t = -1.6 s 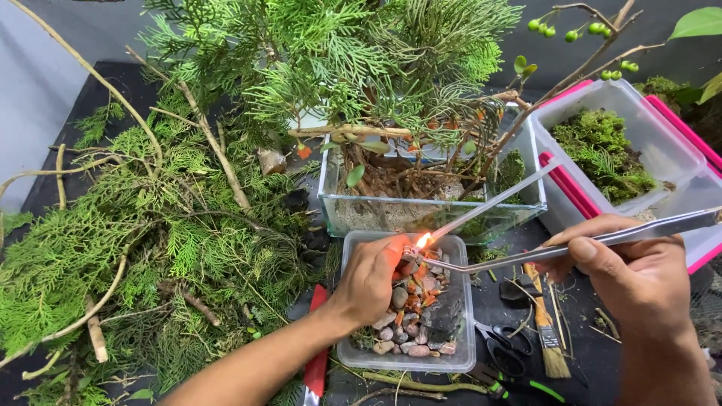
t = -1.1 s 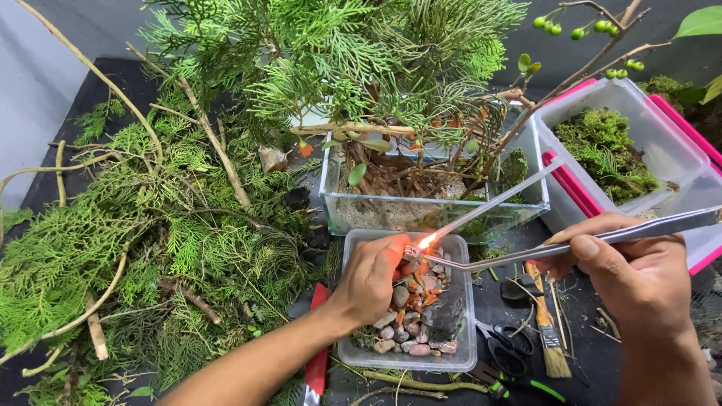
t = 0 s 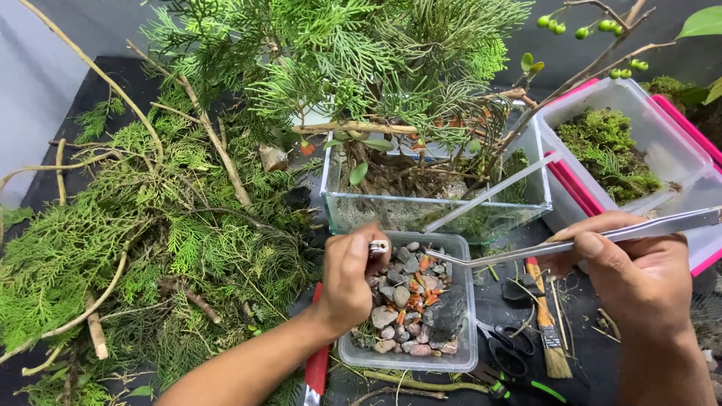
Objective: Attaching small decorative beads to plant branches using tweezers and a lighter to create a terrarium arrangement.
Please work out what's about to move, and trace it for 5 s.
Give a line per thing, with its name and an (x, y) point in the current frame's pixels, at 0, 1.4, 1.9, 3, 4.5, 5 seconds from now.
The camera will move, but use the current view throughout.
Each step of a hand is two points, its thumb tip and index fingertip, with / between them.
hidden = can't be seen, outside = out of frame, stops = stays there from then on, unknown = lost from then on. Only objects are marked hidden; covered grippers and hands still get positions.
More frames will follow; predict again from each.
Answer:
red lighter: (376, 249) (422, 235) (425, 211) (434, 216) (437, 218) (349, 254)
long curved metal tweezers: (581, 242) (582, 231) (574, 228) (579, 230) (592, 248) (599, 249)
translucent glue stick: (492, 193) (512, 195) (513, 194) (514, 194) (513, 188) (496, 193)
left hand: (361, 245)/(387, 265) (419, 238)/(459, 226) (403, 241)/(429, 223) (401, 238)/(430, 221) (409, 241)/(454, 212) (347, 263)/(357, 253)
right hand: (578, 237)/(561, 237) (562, 229)/(545, 233) (556, 225)/(542, 228) (557, 228)/(543, 228) (604, 247)/(582, 235) (687, 264)/(647, 244)

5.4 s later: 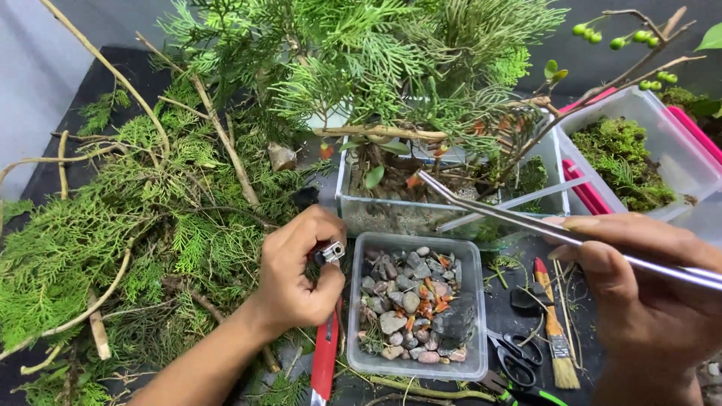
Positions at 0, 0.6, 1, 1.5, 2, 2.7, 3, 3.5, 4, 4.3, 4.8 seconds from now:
red lighter: (326, 255) (317, 262) (318, 263) (320, 263) (321, 265) stops
long curved metal tweezers: (587, 242) (565, 240) (566, 240) (568, 241) stops
small orange bead: (413, 180) (420, 159) stops
left hand: (334, 264)/(341, 255) (328, 271)/(330, 257) (329, 274)/(331, 258) stops
right hand: (590, 245)/(576, 227) (585, 259)/(579, 233) (585, 253)/(563, 233) (588, 255)/(575, 230) (592, 250)/(569, 230) (590, 252)/(569, 228) (592, 250)/(573, 228) (586, 246)/(565, 228) (589, 251)/(567, 231) (591, 248)/(574, 226) (596, 253)/(584, 233)

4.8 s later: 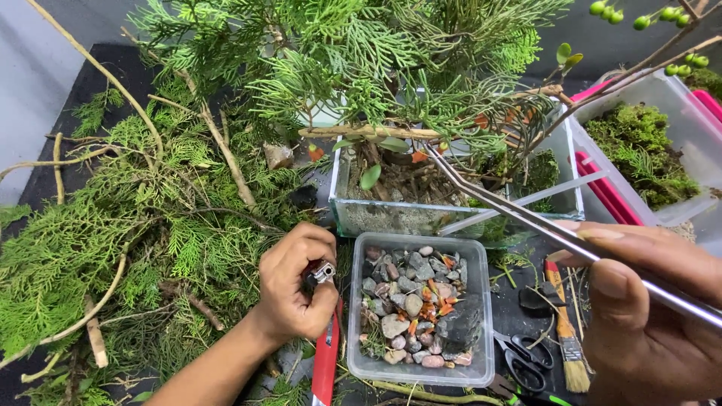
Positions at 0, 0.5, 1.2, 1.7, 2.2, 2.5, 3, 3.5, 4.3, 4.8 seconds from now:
long curved metal tweezers: (585, 248) (585, 247) (591, 251) (596, 256) (604, 262) (606, 264) (610, 266) (610, 270) (620, 266) (617, 266)
right hand: (613, 265)/(599, 240) (610, 265)/(598, 238) (605, 262)/(588, 233) (600, 260)/(591, 238) (602, 264)/(592, 239) (604, 260)/(593, 234) (597, 258)/(592, 235) (597, 257)/(588, 233) (633, 276)/(619, 243) (611, 263)/(598, 238)

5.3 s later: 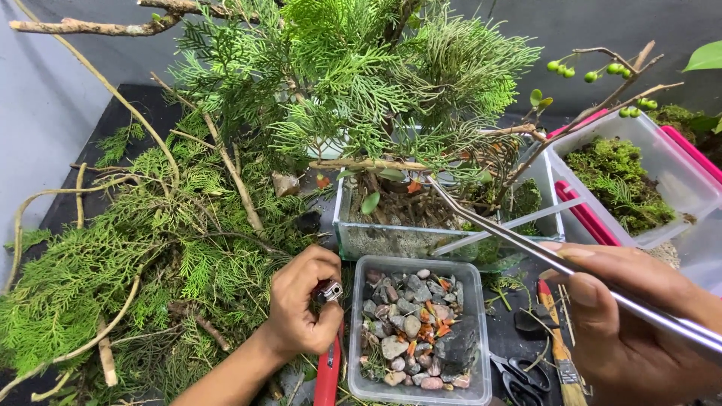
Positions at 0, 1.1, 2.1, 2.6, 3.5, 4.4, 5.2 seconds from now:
red lighter: (328, 292) (327, 291) (330, 251) (318, 269) (345, 288) (379, 294) (530, 294)
long curved metal tweezers: (584, 279) (593, 289) (606, 376) (610, 339) (502, 328) (492, 355) (492, 355)
small orange bead: (414, 186) (422, 202) (394, 248) (370, 266) (397, 292) (429, 292) (420, 278)
left hand: (334, 303)/(336, 288) (335, 300)/(336, 287) (380, 260)/(386, 260) (366, 279)/(364, 274) (391, 305)/(381, 283) (422, 306)/(419, 296) (412, 291)/(411, 274)
right hand: (580, 272)/(566, 251) (606, 292)/(591, 268) (644, 363)/(594, 346) (542, 350)/(520, 319) (528, 343)/(536, 311) (462, 313)/(478, 287) (527, 295)/(512, 269)

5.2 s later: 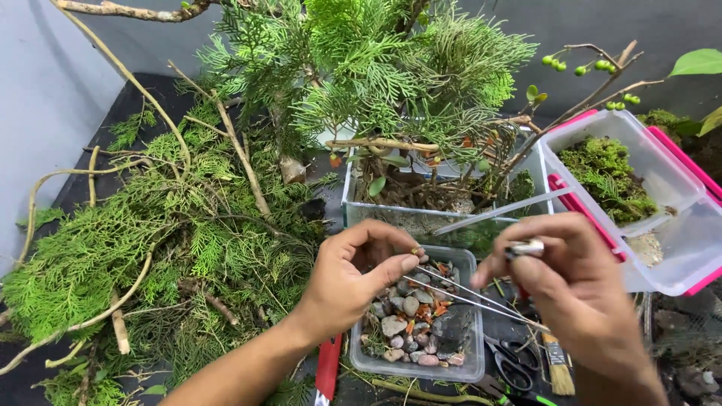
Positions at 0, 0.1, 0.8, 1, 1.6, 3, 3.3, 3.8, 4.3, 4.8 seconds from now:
red lighter: (522, 255) (475, 258) (439, 278) (440, 277) (437, 280) (394, 314) stops
long curved metal tweezers: (491, 304) (491, 304) (491, 304) (491, 304) (491, 304) (444, 283) (482, 299) (466, 309) (434, 335) (453, 356)
small orange bead: (422, 256) (423, 256) (422, 265) (422, 264) (419, 262) (389, 232) (375, 228) (370, 237) (370, 222) (383, 230)
left hand: (415, 263)/(414, 248) (418, 263)/(416, 251) (419, 273)/(418, 264) (419, 273)/(417, 263) (417, 272)/(414, 262) (386, 241)/(384, 230) (370, 236)/(366, 224) (366, 246)/(358, 237) (365, 233)/(360, 223) (380, 241)/(378, 235)
right hand: (519, 263)/(507, 241) (482, 260)/(460, 246) (426, 284)/(446, 301) (427, 283)/(427, 296) (421, 282)/(443, 302) (451, 300)/(468, 289) (476, 314)/(488, 305) (466, 324)/(436, 278) (448, 343)/(405, 316) (449, 364)/(420, 331)

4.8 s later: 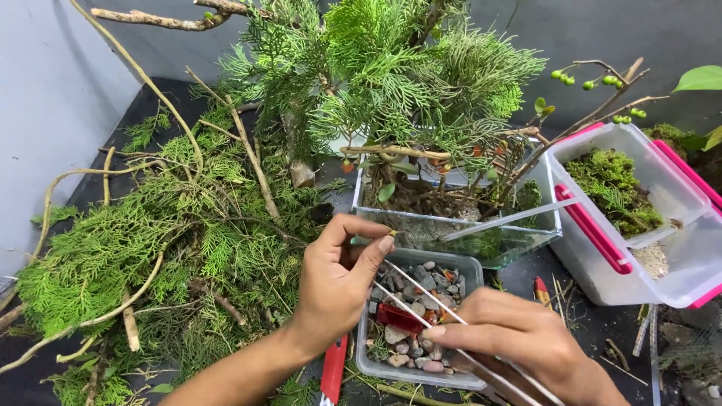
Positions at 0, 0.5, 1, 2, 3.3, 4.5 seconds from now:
long curved metal tweezers: (468, 344) (557, 310) (565, 268) (562, 270) (555, 237) (559, 239)
small orange bead: (393, 233) (387, 226) (394, 234) (396, 231) (430, 174) (432, 174)
left hand: (389, 244)/(387, 238) (379, 234)/(378, 223) (390, 238)/(385, 235) (393, 241)/(389, 230) (381, 223)/(393, 222) (379, 225)/(390, 218)
right hand: (456, 363)/(428, 331) (527, 329)/(515, 280) (536, 279)/(519, 248) (531, 272)/(512, 249) (553, 228)/(544, 217) (558, 233)/(549, 218)

